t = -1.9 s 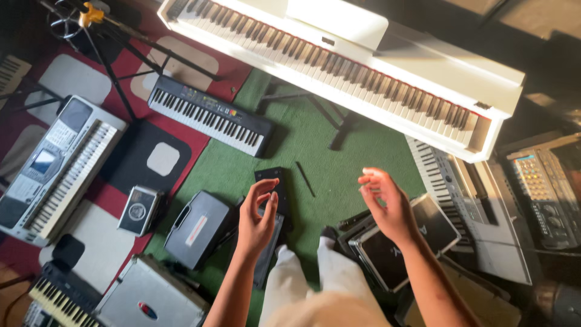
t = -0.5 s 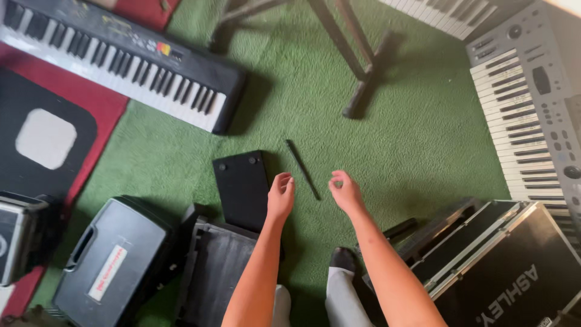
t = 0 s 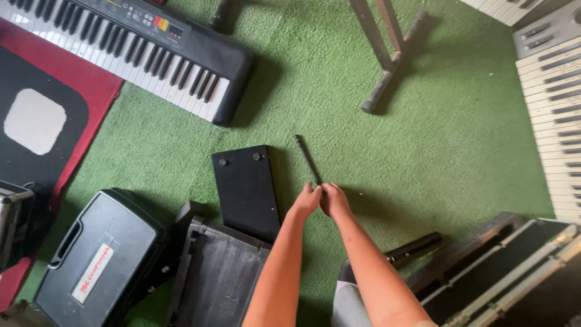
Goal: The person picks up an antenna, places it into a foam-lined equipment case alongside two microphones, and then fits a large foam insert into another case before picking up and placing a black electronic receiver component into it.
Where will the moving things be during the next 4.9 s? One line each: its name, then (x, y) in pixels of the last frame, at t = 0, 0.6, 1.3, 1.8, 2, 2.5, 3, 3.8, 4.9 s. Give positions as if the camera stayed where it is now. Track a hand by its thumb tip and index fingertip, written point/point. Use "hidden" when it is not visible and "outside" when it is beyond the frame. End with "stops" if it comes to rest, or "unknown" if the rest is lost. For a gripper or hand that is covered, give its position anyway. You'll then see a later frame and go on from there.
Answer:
left hand: (326, 179)/(312, 175) (325, 191)/(319, 188) (279, 243)/(275, 227) unknown
right hand: (318, 192)/(320, 183) (320, 200)/(320, 196) outside unknown

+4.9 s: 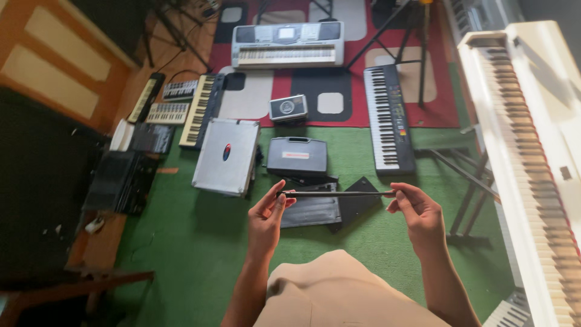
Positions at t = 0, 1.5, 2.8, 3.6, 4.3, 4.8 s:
thin black antenna: (336, 193) outside outside outside outside outside
left hand: (283, 198)/(283, 182) outside outside outside outside outside
right hand: (398, 195)/(392, 185) (28, 285)/(23, 281) outside outside outside outside

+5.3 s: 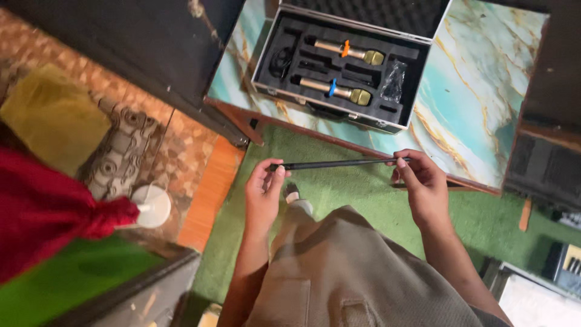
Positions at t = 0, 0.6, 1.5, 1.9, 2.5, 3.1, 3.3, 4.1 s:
thin black antenna: (338, 163) (282, 110) (350, 52) (363, 33) (355, 69) (359, 72) (360, 72) (361, 64)
left hand: (282, 170)/(280, 162) (254, 122)/(256, 117) (290, 85)/(290, 80) (300, 77)/(300, 72) (316, 90)/(310, 86) (315, 91)/(313, 85) (317, 92)/(311, 88) (317, 84)/(319, 77)
right hand: (400, 163)/(397, 156) (360, 142)/(360, 136) (397, 91)/(396, 86) (403, 82)/(402, 75) (389, 91)/(388, 91) (385, 99)/(390, 94) (388, 96)/(388, 95) (387, 91)/(385, 85)

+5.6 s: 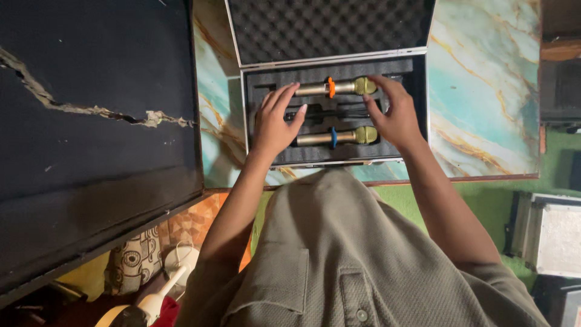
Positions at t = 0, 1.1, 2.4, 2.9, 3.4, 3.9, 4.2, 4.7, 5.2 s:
left hand: (303, 108)/(297, 84) (257, 130)/(248, 72) (336, 126)/(309, 144) (387, 175)/(387, 173) (446, 246)/(449, 242) outside outside outside outside
right hand: (367, 98)/(371, 78) (433, 103)/(441, 70) (447, 189)/(459, 217) (452, 289)/(463, 288) outside outside outside outside outside

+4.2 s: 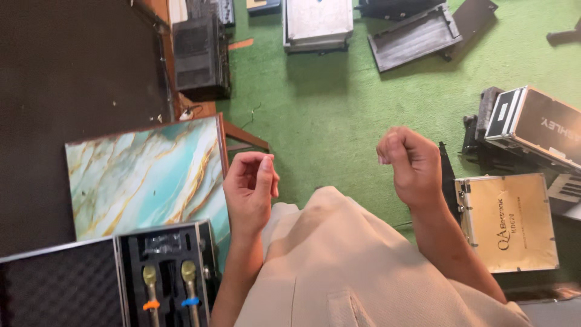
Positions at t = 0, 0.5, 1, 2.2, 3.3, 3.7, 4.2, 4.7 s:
left hand: (267, 161)/(269, 163) (283, 91)/(279, 100) (298, 45)/(304, 42) (526, 3)/outside outside outside outside outside
right hand: (389, 136)/(389, 155) (407, 102)/(403, 99) (413, 97)/(417, 87) outside outside outside outside outside

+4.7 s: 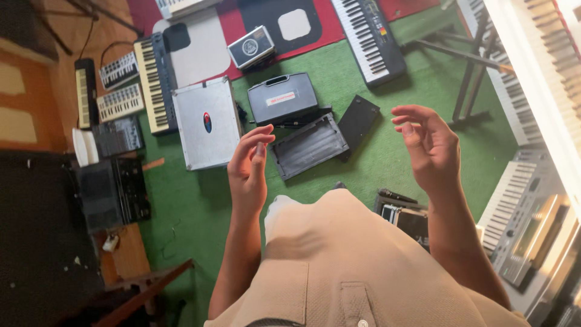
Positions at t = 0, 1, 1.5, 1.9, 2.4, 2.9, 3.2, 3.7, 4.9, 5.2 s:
large dark gray foam insert: (309, 147) (309, 147) (309, 147) (309, 147) (309, 147) (309, 147) (306, 154) (308, 158) (306, 128) (304, 104)
left hand: (261, 148)/(270, 141) (204, 103)/(196, 80) (233, 89)/(225, 73) (240, 111)/(236, 103) (263, 136)/(256, 131) (269, 134)/(262, 129) (270, 146)/(258, 143) (276, 156)/(263, 156) (234, 142)/(228, 138) (216, 135)/(213, 129)
right hand: (405, 126)/(399, 111) (330, 72)/(332, 50) (336, 44)/(333, 23) (322, 60)/(319, 45) (318, 107)/(317, 99) (314, 117)/(314, 110) (313, 120)/(314, 109) (324, 128)/(326, 114) (345, 90)/(350, 73) (358, 62)/(360, 38)

